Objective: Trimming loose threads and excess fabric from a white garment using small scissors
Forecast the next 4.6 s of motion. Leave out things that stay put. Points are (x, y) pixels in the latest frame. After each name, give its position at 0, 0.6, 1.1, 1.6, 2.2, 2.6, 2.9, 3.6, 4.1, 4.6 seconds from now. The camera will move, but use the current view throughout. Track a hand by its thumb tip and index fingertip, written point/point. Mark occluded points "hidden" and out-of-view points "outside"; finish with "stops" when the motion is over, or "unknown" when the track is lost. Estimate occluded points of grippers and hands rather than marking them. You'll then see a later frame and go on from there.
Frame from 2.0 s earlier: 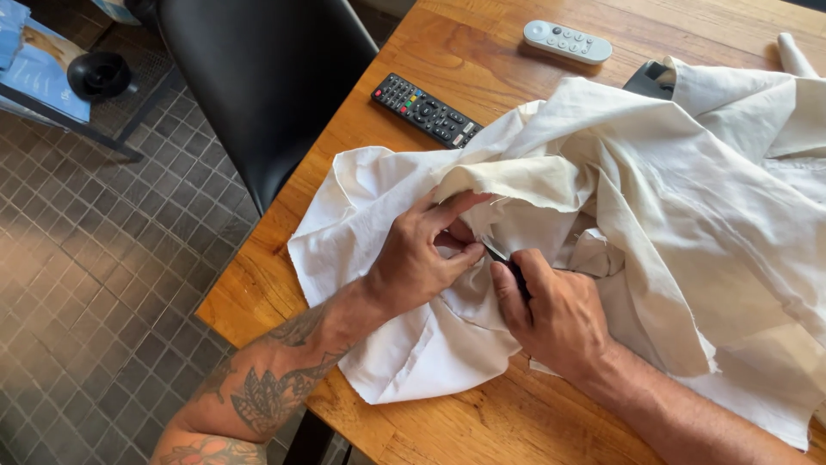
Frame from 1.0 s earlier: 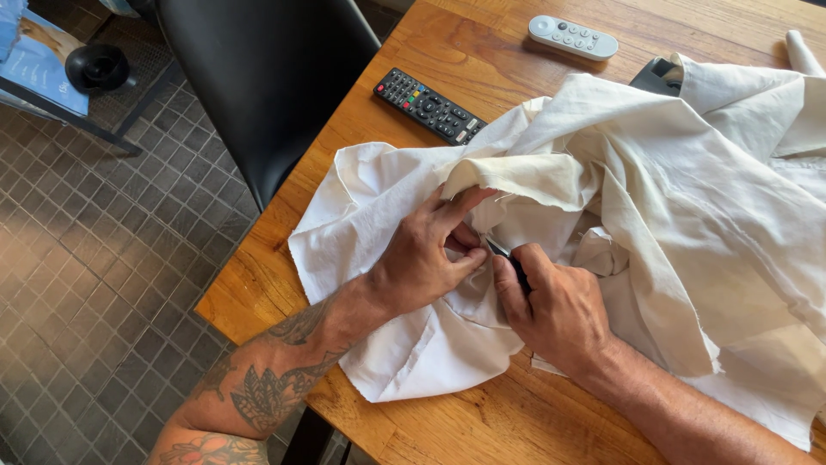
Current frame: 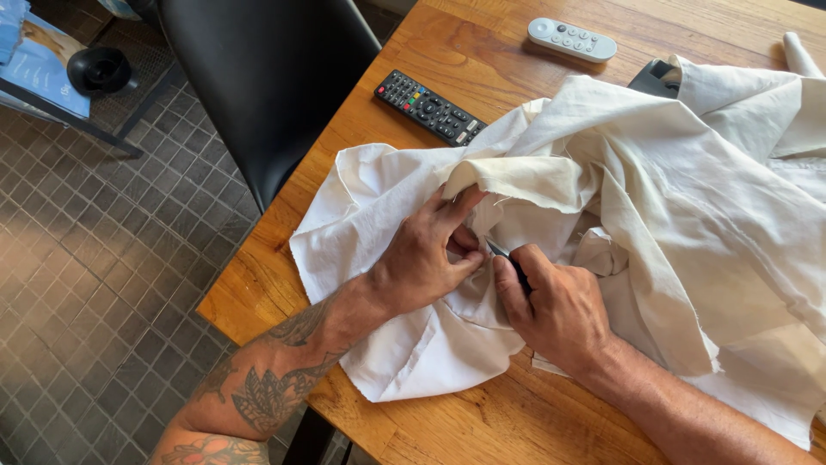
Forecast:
small blue-handled thread snips: (510, 261) (509, 261) (510, 259) (516, 259) (496, 313) (523, 293) (526, 290) (494, 334) (491, 342) (508, 260)
left hand: (476, 251)/(489, 186) (475, 251)/(487, 183) (477, 255)/(492, 187) (484, 246)/(476, 172) (457, 186)/(457, 126) (407, 140)/(407, 107) (478, 268)/(498, 232) (487, 252)/(488, 202) (484, 253)/(487, 206) (497, 245)/(508, 213)
right hand: (503, 266)/(519, 273) (503, 265)/(520, 273) (503, 264)/(520, 274) (495, 275)/(517, 263) (494, 324)/(499, 317) (506, 296)/(520, 287) (512, 291)/(530, 285) (474, 334)/(491, 315) (475, 338)/(489, 332) (501, 270)/(515, 276)

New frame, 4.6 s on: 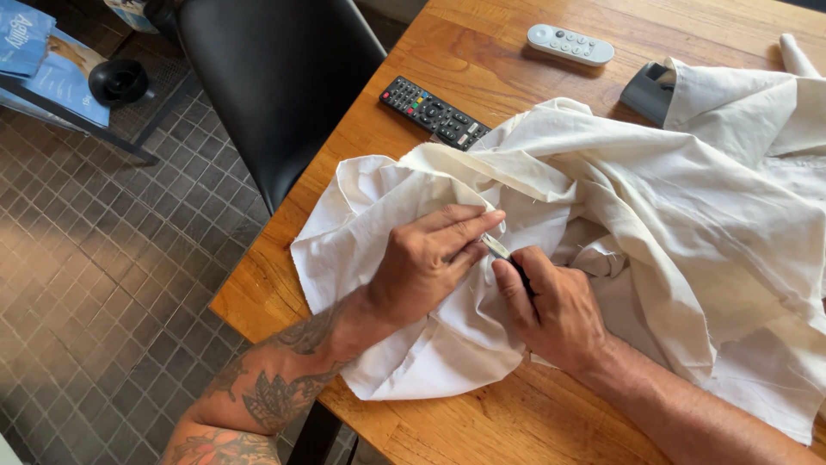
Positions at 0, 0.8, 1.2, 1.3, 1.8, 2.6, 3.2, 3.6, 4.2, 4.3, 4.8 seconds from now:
small blue-handled thread snips: (507, 258) (510, 260) (512, 276) (520, 275) (519, 295) (499, 262) stops
left hand: (495, 243)/(505, 212) (492, 241)/(508, 217) (493, 239)/(493, 194) (482, 224)/(487, 186) (473, 234)/(482, 183) (476, 256)/(500, 202) (471, 278)/(505, 218) stops
right hand: (500, 269)/(515, 275) (504, 263)/(516, 277) (487, 287)/(508, 283) (501, 280)/(510, 282) (499, 293)/(508, 297) (502, 268)/(504, 291) (500, 253)/(521, 303) stops

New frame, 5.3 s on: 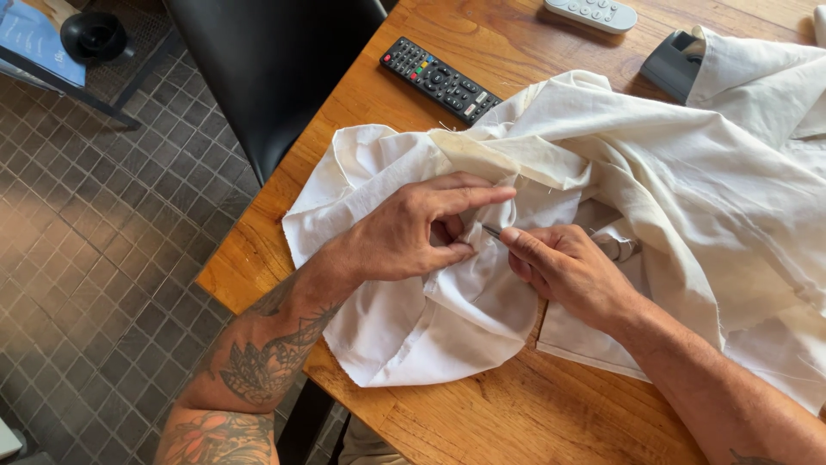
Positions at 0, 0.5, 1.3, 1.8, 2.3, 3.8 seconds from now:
small blue-handled thread snips: (497, 234) (522, 254) (509, 270) (501, 275) (490, 242) (489, 237)
left hand: (470, 247)/(513, 187) (487, 240)/(502, 159) (474, 230)/(487, 163) (476, 246)/(489, 177) (468, 248)/(506, 177) (461, 264)/(508, 171)
right hand: (502, 232)/(525, 281) (486, 264)/(497, 261) (488, 279)/(503, 271) (484, 283)/(495, 273) (499, 242)/(506, 283) (497, 237)/(512, 283)

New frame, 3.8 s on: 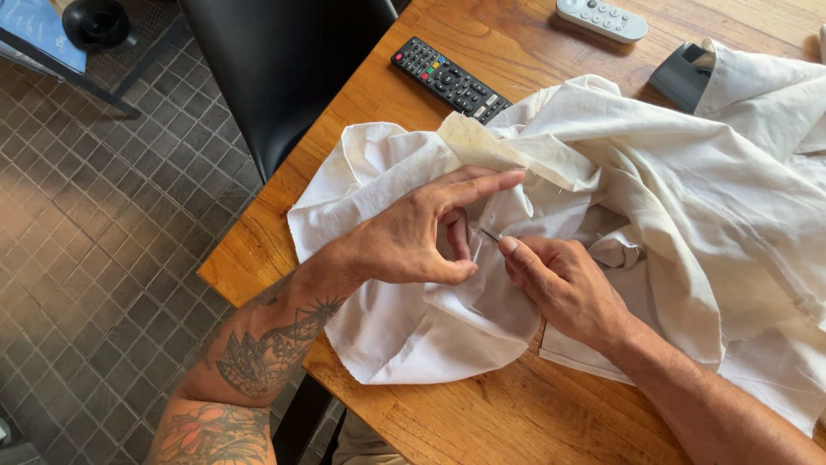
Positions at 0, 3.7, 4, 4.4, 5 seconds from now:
small blue-handled thread snips: (496, 239) hidden (656, 324) (611, 327) outside
white garment: (581, 221) (620, 384) (601, 395) (585, 412) outside
left hand: (468, 264)/(519, 173) (423, 192)/(416, 183) (486, 270)/(528, 251) (516, 304)/(521, 282) (547, 372)/(539, 366)

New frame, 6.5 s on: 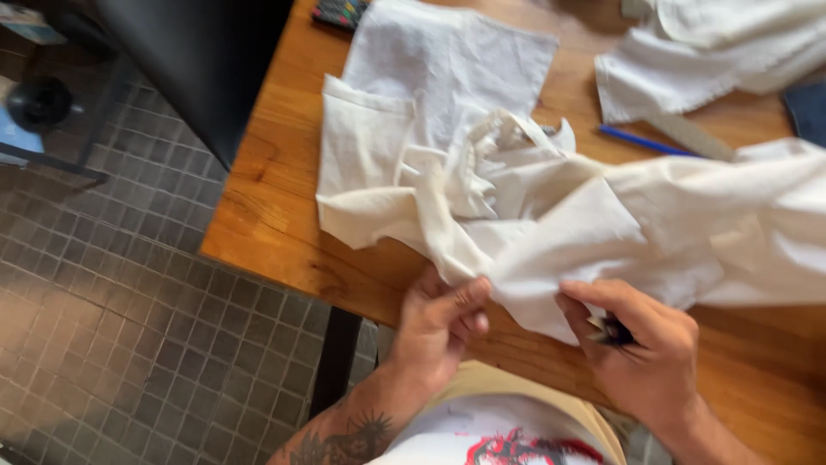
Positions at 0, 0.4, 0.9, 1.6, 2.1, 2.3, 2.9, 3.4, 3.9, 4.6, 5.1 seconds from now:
small blue-handled thread snips: (612, 331) (612, 318) (573, 323) (524, 329) (518, 323) (518, 322) (518, 321) (517, 319) (519, 324) (520, 332) (520, 334)
white garment: (581, 232) (565, 227) (576, 225) stops
left hand: (484, 280)/(478, 272) (487, 278)/(501, 280) (481, 288)/(513, 265) (485, 299)/(514, 327) (487, 296)/(526, 267) (487, 297)/(527, 270) (483, 299)/(511, 287) (483, 302)/(517, 265) (482, 303)/(515, 263) (481, 307)/(512, 294) (476, 306)/(504, 343)
right hand: (564, 300)/(569, 290) (578, 288)/(573, 280) (589, 336)/(560, 324) (529, 324)/(512, 356) (522, 314)/(515, 353) (522, 309)/(513, 349) (522, 314)/(514, 351) (521, 310)/(513, 347) (521, 314)/(513, 350) stops

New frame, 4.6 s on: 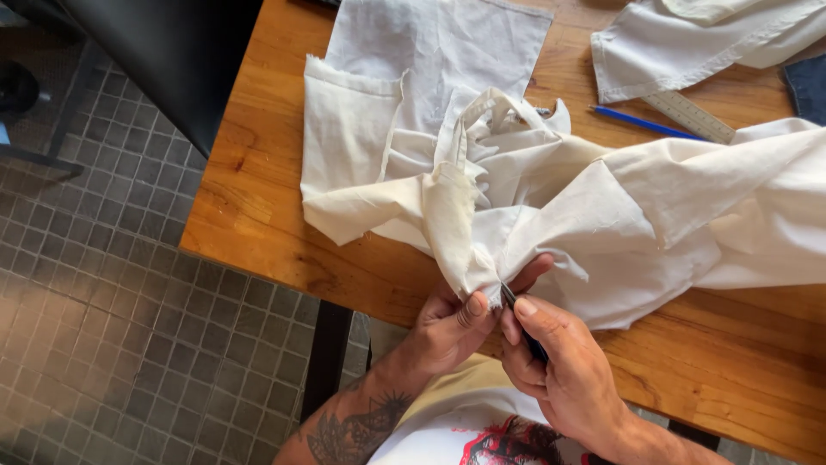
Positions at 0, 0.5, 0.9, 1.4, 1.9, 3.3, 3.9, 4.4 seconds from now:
small blue-handled thread snips: (521, 322) (521, 324) (560, 298) (591, 179) (570, 172) (618, 195) (585, 178) (520, 149)
white garment: (577, 214) (575, 215) (557, 199) (569, 130) (584, 102) (544, 127) (562, 112) (517, 83)
left hand: (481, 299)/(513, 284) (476, 297)/(505, 334) (493, 262)/(545, 222) (546, 133)/(574, 112) (551, 130)/(576, 117) (564, 168)/(594, 129) (548, 154)/(559, 139) (473, 113)/(523, 74)
right hand: (521, 302)/(515, 344) (525, 304)/(512, 345) (559, 270)/(539, 308) (594, 150)/(560, 171) (583, 158)/(546, 175) (629, 192)/(599, 198) (601, 171)/(561, 158) (527, 144)/(502, 165)

